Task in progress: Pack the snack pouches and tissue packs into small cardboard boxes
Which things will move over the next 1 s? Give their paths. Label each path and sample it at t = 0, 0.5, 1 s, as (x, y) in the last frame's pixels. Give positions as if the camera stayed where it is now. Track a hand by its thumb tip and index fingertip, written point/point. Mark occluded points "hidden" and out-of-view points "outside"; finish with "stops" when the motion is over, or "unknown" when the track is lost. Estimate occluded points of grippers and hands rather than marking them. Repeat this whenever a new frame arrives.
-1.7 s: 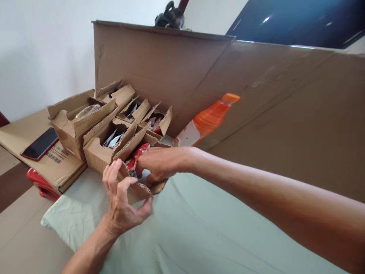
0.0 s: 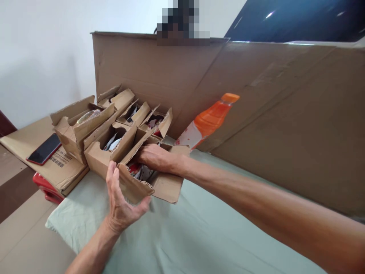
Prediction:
small cardboard box with notched ends: (143, 174) (138, 165) (141, 162)
left hand: (148, 194)/(119, 170) (144, 187)/(117, 166) (147, 193)/(125, 174)

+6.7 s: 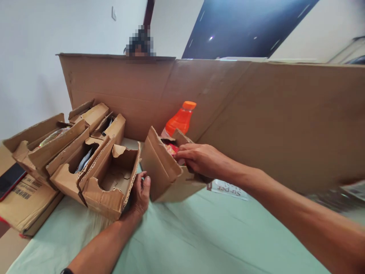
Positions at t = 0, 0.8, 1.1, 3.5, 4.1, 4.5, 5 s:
small cardboard box with notched ends: (170, 169) (198, 200) (214, 226) (181, 174) (180, 175) (185, 177) (196, 187)
bunch of red and yellow snack pouches: (171, 148) (206, 184) (229, 207) (245, 182) (240, 188) stops
right hand: (184, 160)/(173, 166) (204, 181)/(192, 187) (223, 194)/(208, 197) (230, 176)/(218, 172) (220, 189)/(216, 163) (213, 186)/(204, 180) (217, 186)/(205, 176)

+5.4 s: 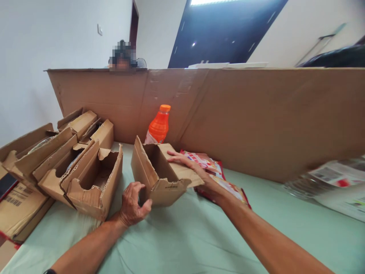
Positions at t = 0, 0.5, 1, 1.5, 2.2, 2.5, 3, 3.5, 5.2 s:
small cardboard box with notched ends: (161, 174) (148, 164) (138, 158) (136, 155) (132, 155) (131, 147) (117, 143) (113, 142) (113, 142)
left hand: (148, 201)/(146, 190) (141, 191)/(136, 180) (135, 189)/(131, 175) (135, 185)/(130, 174) (135, 188)/(132, 174) (137, 190)/(138, 179) (139, 192)/(143, 187) (146, 188)/(144, 187) (145, 178)/(148, 170)
right hand: (177, 174)/(167, 164) (162, 162)/(154, 154) (148, 152)/(144, 147) (161, 164)/(161, 148) (151, 165)/(150, 155) (147, 151)/(149, 151) (130, 149)/(135, 154) (131, 155)/(131, 156) (121, 188)/(108, 184)

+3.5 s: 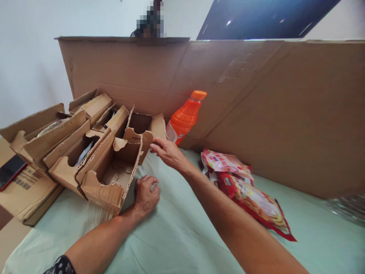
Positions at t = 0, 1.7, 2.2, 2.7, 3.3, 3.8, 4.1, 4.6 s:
small cardboard box with notched ends: (111, 174) (117, 176) (122, 181) (123, 180) (119, 181) stops
left hand: (162, 184)/(158, 182) (166, 174)/(170, 166) unknown
right hand: (150, 146)/(148, 148) (141, 185)/(127, 178) (158, 187)/(143, 192) (158, 183)/(142, 184) (182, 212)/(174, 206) (170, 227)/(162, 219) (169, 226)/(161, 220) (170, 230)/(164, 222)

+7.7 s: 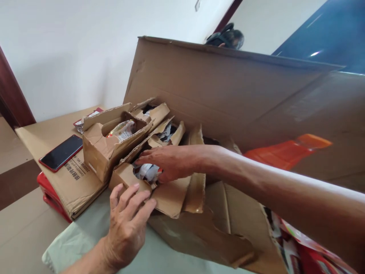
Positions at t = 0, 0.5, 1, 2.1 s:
left hand: (139, 206)/(155, 202) (140, 203)/(123, 178) (140, 200)/(113, 173) (136, 199)/(112, 172)
right hand: (159, 176)/(133, 164) (161, 176)/(138, 164) (158, 172)/(137, 165) (145, 168)/(137, 171)

